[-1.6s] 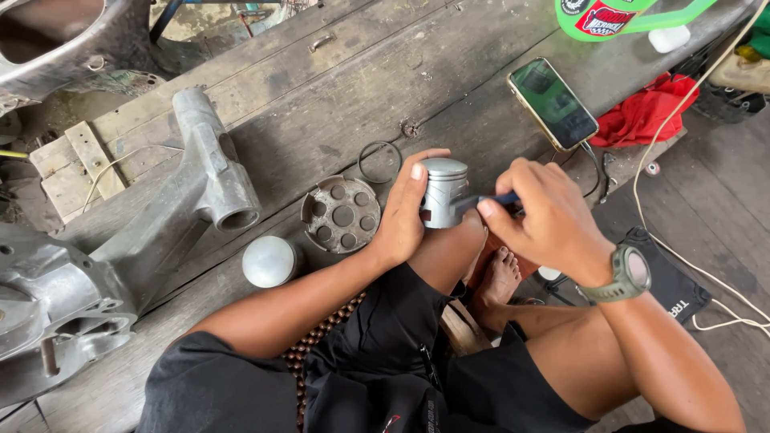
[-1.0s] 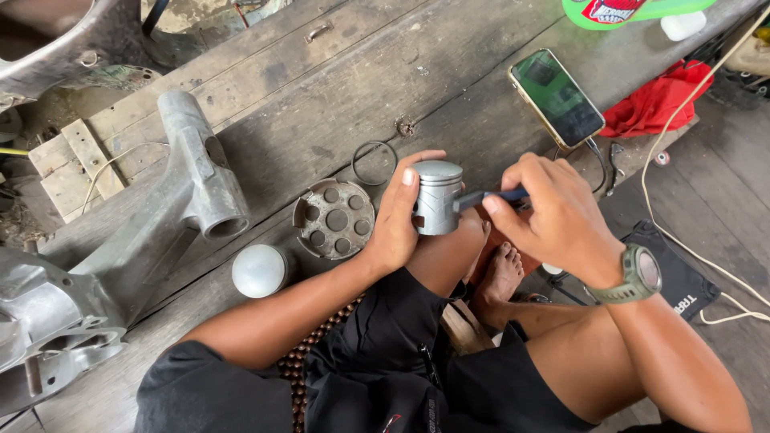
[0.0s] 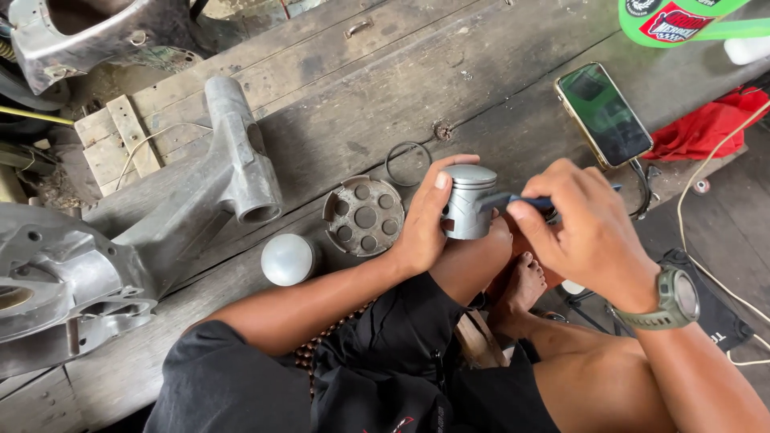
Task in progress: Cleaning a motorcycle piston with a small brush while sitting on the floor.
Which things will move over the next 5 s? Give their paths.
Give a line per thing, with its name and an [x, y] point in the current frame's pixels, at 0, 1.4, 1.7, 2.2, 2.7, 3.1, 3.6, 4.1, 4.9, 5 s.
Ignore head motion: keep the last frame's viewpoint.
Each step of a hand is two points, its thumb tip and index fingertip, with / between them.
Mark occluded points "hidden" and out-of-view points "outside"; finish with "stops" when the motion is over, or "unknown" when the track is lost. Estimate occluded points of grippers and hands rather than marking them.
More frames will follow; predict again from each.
silver motorcycle piston: [467, 201] [375, 382] [375, 401] [336, 383] [287, 339] [291, 310] [290, 308] [298, 321] [312, 318] [317, 319]
small blue-handled brush: [544, 202] outside outside outside [342, 385] [331, 345] [326, 353] [337, 370] [333, 369] [343, 375]
left hand: [444, 177]/[474, 160] [355, 356]/[408, 352] [361, 371]/[412, 376] [313, 352]/[370, 355] [246, 318]/[320, 294] [257, 285]/[326, 269] [256, 284]/[321, 268] [273, 298]/[326, 288] [286, 303]/[345, 286] [288, 312]/[357, 284]
right hand: [517, 209]/[530, 193] [417, 422]/[419, 426] outside [355, 427]/outside [330, 367]/[332, 385] [318, 336]/[323, 347] [322, 341]/[320, 351] [330, 356]/[337, 368] [332, 363]/[328, 365] [341, 367]/[341, 366]

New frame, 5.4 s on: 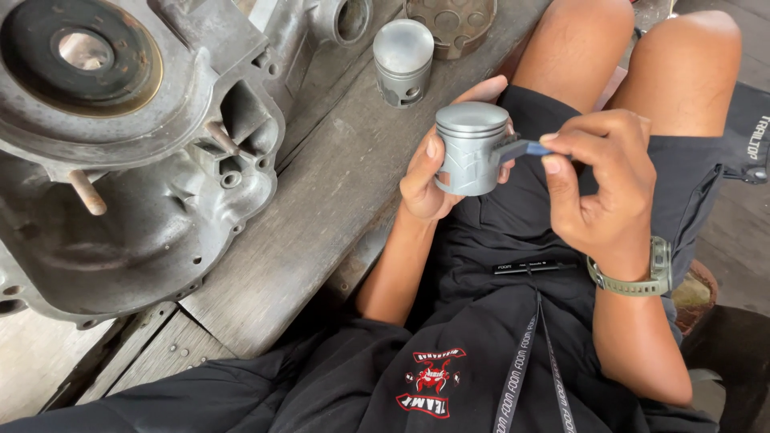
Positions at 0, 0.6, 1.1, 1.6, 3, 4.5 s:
silver motorcycle piston: [470, 148] [487, 145] [477, 151] [479, 155] [468, 138] [490, 139]
small blue-handled brush: [555, 148] [579, 142] [553, 166] [562, 160] [550, 153] [554, 164]
left hand: [440, 140]/[495, 81] [484, 162]/[489, 80] [469, 169]/[488, 80] [469, 177]/[493, 93] [443, 138]/[494, 88] [463, 135]/[521, 96]
right hand: [541, 152]/[550, 140] [570, 148]/[576, 137] [547, 170]/[550, 157] [558, 166]/[561, 153] [536, 161]/[537, 151] [538, 173]/[536, 162]

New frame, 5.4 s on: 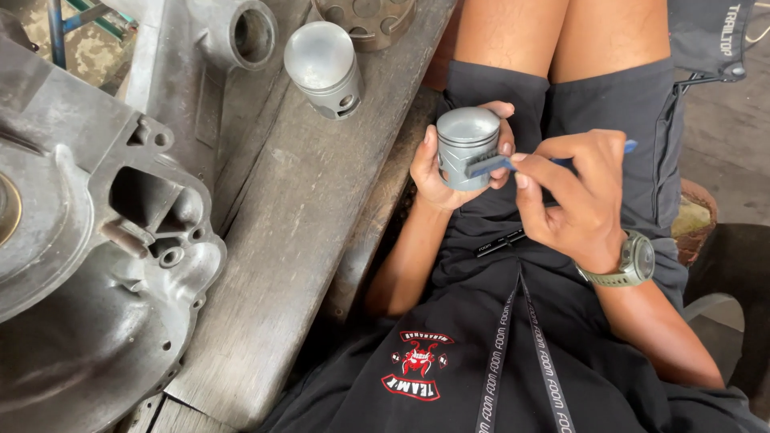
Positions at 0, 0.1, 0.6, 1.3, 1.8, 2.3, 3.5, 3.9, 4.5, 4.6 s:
silver motorcycle piston: [467, 148] [474, 152] [473, 154] [476, 154] [474, 153] [475, 154] [476, 153] [477, 153] [483, 150] [484, 147]
small blue-handled brush: [549, 159] [556, 161] [558, 165] [562, 157] [548, 165] [567, 154] [559, 157] [572, 154] [567, 158] [575, 155]
left hand: [432, 126]/[507, 107] [435, 125]/[512, 109] [437, 128]/[511, 119] [442, 130]/[514, 117] [441, 129]/[513, 118] [440, 132]/[512, 116] [441, 132]/[512, 115] [444, 138]/[514, 108] [449, 145]/[507, 110] [448, 143]/[511, 108]
right hand: [522, 171]/[514, 161] [528, 170]/[519, 161] [530, 174]/[522, 166] [529, 165]/[532, 157] [517, 175]/[513, 169] [536, 164]/[537, 153] [525, 167]/[524, 159] [537, 163]/[537, 154] [534, 169]/[533, 159] [541, 163]/[543, 155]

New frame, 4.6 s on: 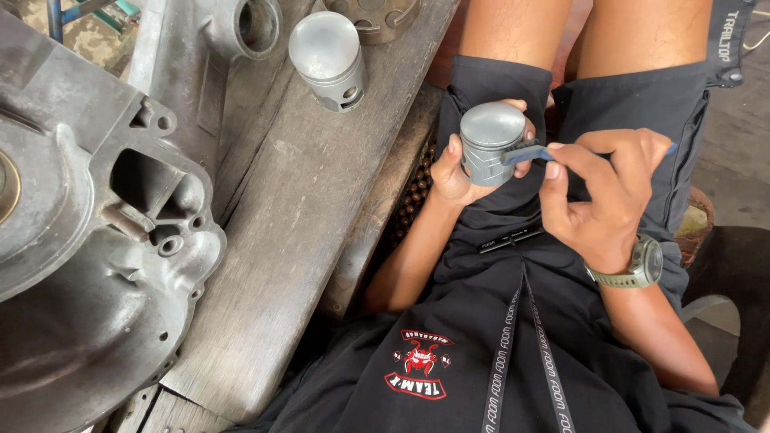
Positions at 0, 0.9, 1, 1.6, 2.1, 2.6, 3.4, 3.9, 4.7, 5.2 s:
right hand: [550, 160]/[552, 151] [548, 161]/[546, 151] [555, 158]/[555, 149] [557, 160]/[558, 148] [542, 172]/[540, 158] [555, 162]/[554, 149] [548, 167]/[544, 154] [549, 166]/[549, 155] [555, 166]/[556, 153] [541, 176]/[537, 162]

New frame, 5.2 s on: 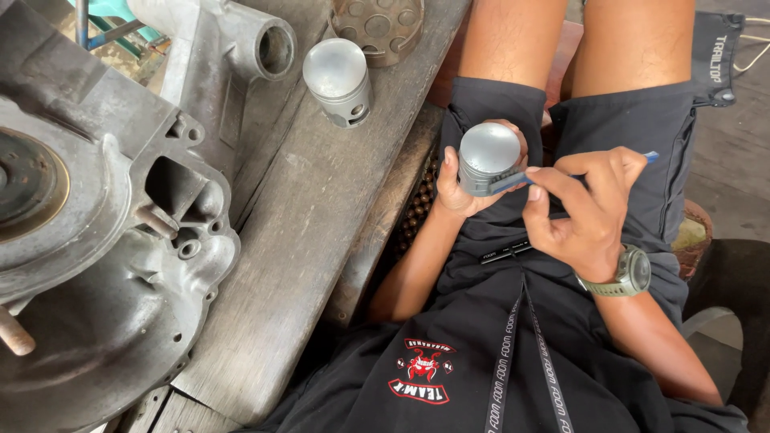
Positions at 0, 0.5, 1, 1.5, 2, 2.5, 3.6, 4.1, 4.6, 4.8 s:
right hand: [536, 187]/[531, 173] [548, 179]/[548, 165] [534, 189]/[529, 175] [548, 179]/[547, 164] [534, 185]/[528, 170] [545, 179]/[543, 164] [543, 181]/[540, 164] [532, 181]/[525, 165] [541, 171]/[537, 155] [535, 174]/[529, 158]

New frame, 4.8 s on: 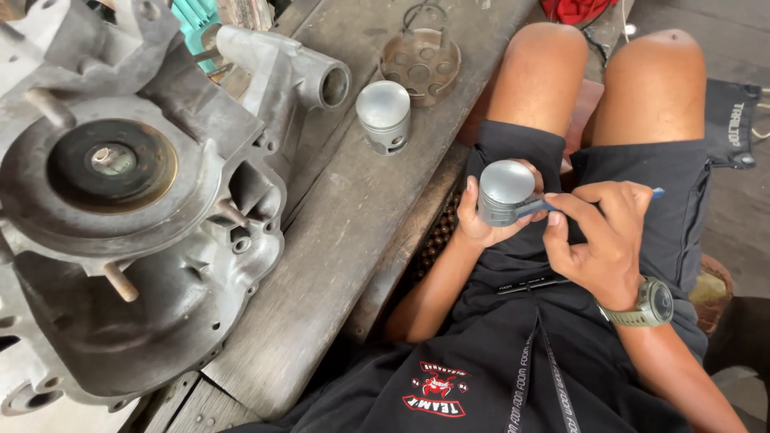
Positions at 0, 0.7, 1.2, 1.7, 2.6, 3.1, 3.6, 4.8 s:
small blue-handled brush: [586, 200] [579, 208] [585, 208] [572, 214] stops
left hand: [469, 177]/[527, 168] [469, 177]/[529, 169] [471, 178]/[532, 171] [468, 177]/[529, 170] [468, 177]/[528, 169] [453, 174]/[527, 163] [461, 170]/[530, 162] [467, 177]/[526, 169]

